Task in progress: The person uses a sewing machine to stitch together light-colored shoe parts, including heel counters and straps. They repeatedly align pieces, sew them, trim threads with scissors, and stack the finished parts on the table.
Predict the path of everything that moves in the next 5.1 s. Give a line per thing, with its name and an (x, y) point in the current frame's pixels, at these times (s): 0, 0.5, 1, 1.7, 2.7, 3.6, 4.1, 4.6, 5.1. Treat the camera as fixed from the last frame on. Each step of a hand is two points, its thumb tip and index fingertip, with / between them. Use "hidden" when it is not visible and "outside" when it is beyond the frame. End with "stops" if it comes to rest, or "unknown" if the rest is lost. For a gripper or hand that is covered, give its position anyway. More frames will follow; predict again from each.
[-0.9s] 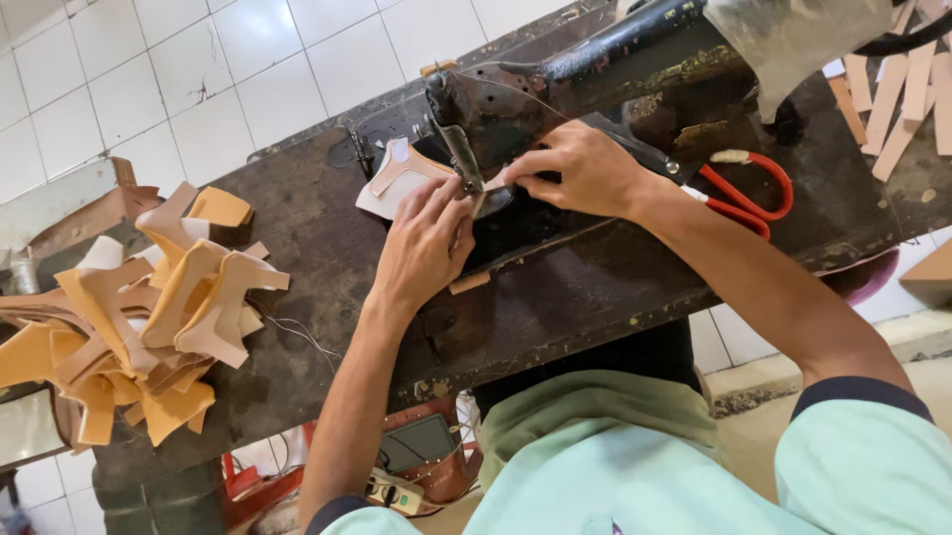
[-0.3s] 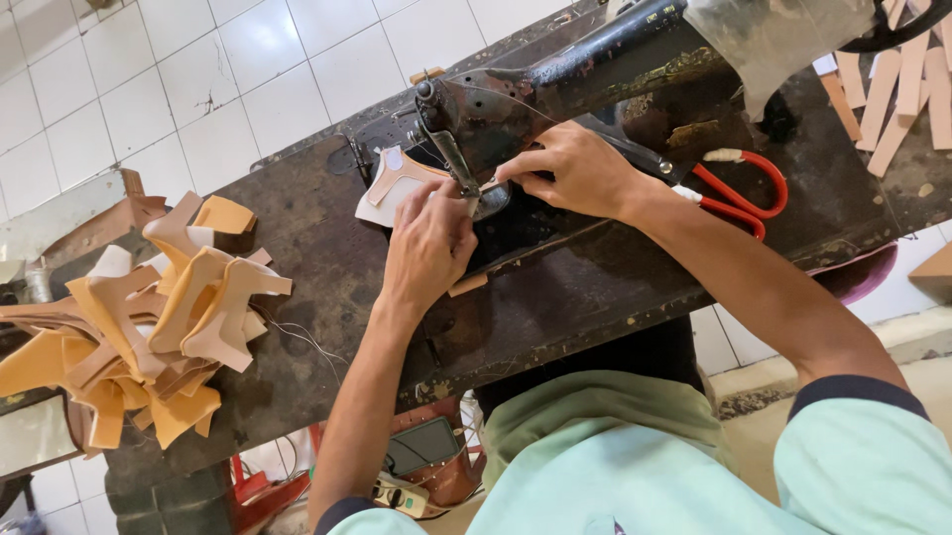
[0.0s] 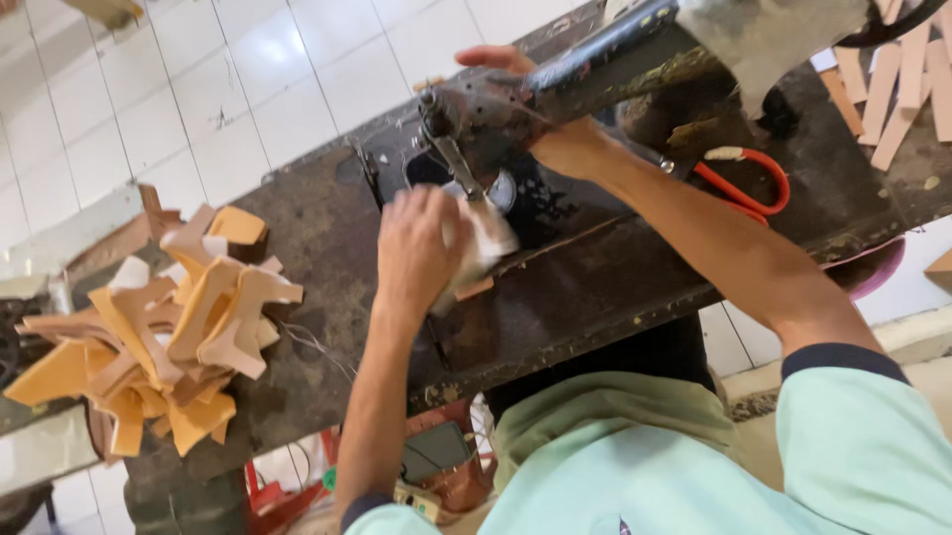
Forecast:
white and tan shoe heel piece with strap: (479, 242) (496, 253) (493, 253) (492, 241) (529, 194) (531, 194) (534, 202) (529, 206) (527, 206)
left hand: (464, 220)/(453, 208) (476, 232)/(473, 217) (471, 237)/(472, 215) (468, 229)/(470, 210) (439, 202)/(417, 197) (425, 199)/(409, 187) (457, 212)/(453, 202) (453, 213)/(447, 202) (449, 214)/(452, 207)
right hand: (479, 153)/(469, 116) (489, 153)/(461, 80) (506, 145)/(503, 147) (504, 144)/(493, 129) (497, 125)/(511, 129) (626, 165)/(618, 144) (471, 144)/(451, 65) (496, 147)/(499, 148) (495, 152)/(498, 150)

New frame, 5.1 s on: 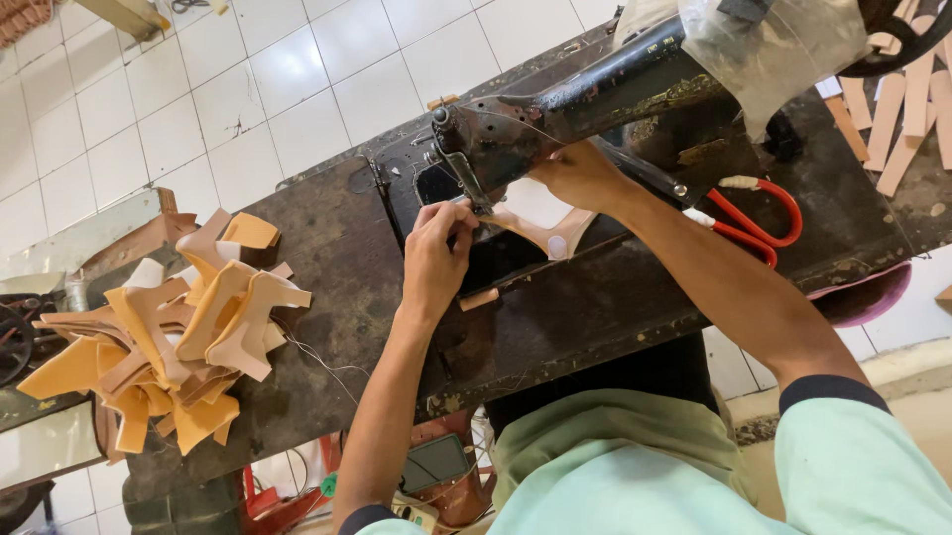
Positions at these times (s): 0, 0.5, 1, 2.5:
white and tan shoe heel piece with strap: (541, 218) (542, 214) (486, 215) (477, 209)
left hand: (464, 224)/(467, 217) (471, 222)/(467, 218) (492, 237)/(469, 200) (495, 248)/(467, 200)
right hand: (512, 165)/(514, 163) (508, 166)/(501, 138) (507, 162)/(493, 116) (521, 246)/(504, 221)

